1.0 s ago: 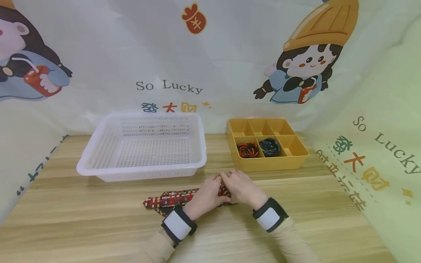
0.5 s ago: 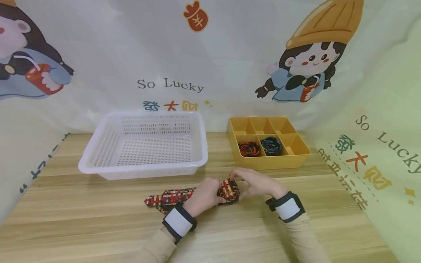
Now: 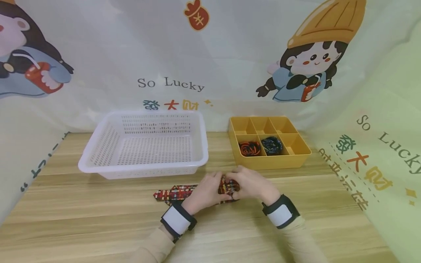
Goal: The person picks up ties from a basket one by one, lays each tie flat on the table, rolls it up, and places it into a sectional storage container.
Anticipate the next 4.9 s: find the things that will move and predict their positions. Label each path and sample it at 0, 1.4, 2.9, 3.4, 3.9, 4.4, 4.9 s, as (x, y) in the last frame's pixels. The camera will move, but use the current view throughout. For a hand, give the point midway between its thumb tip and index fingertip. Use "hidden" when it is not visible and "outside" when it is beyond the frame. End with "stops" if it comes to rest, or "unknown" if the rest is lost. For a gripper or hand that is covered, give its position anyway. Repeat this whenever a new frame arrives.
red plaid tie: (196, 193) (212, 192) (219, 188) (218, 187) (215, 188) (213, 188) (217, 193)
left hand: (222, 184) (190, 187) (212, 184) (211, 183) (209, 184) (206, 183) (210, 188)
right hand: (224, 184) (221, 187) (218, 183) (217, 183) (213, 183) stops

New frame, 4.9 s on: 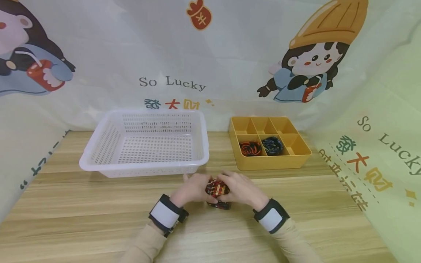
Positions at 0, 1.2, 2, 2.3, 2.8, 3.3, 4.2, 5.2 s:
red plaid tie: (218, 192) (209, 185) (209, 196) (211, 195) (234, 184) (246, 189) (300, 134) (289, 145)
left hand: (210, 187) (202, 173) (201, 187) (205, 184) (228, 162) (242, 159) stops
right hand: (212, 185) (207, 182) (202, 188) (201, 187) (223, 179) (235, 183) (287, 130) (281, 143)

